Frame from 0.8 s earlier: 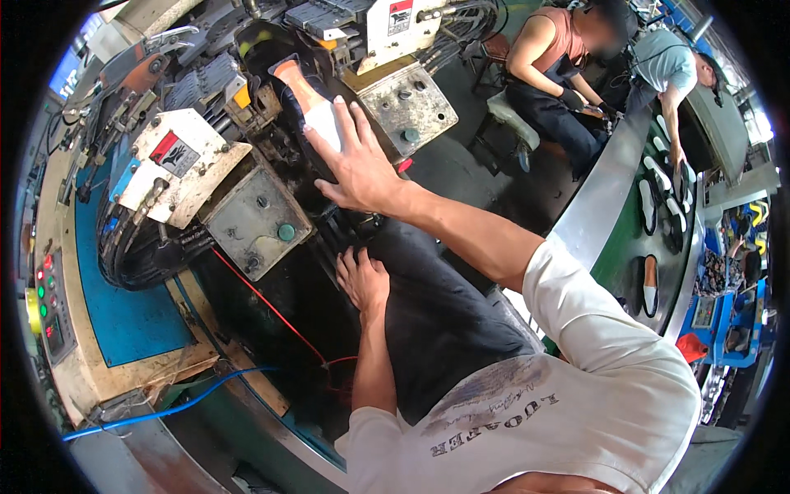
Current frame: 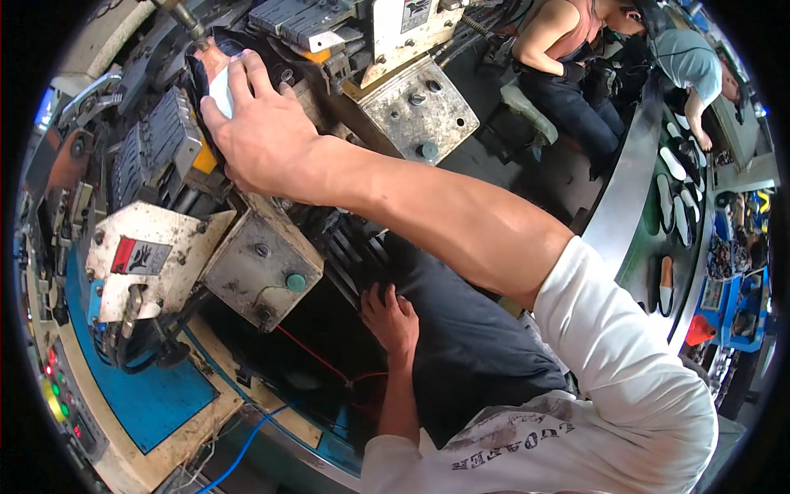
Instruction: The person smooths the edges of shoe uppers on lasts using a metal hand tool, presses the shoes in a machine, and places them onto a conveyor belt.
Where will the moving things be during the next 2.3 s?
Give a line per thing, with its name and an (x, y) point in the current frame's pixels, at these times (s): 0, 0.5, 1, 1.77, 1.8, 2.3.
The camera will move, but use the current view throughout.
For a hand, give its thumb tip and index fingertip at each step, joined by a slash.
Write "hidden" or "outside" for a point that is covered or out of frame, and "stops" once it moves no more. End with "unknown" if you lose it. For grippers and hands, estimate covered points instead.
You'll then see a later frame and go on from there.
black shoe on last with orange and white sole: (222, 82) (238, 86) stops
black shoe on last with orange and white sole: hidden hidden (532, 403) (569, 343) (572, 334) (489, 284)
left hand: (398, 299)/(390, 288) (375, 287)/(364, 276) (396, 279)/(387, 266) (489, 259)/(493, 238) (509, 263)/(513, 242) (512, 275)/(504, 241)
right hand: (237, 156)/(217, 95) (338, 217)/(309, 178) (587, 455)/(592, 453) (580, 360)/(584, 363) (583, 354)/(585, 357) (527, 334)/(527, 313)

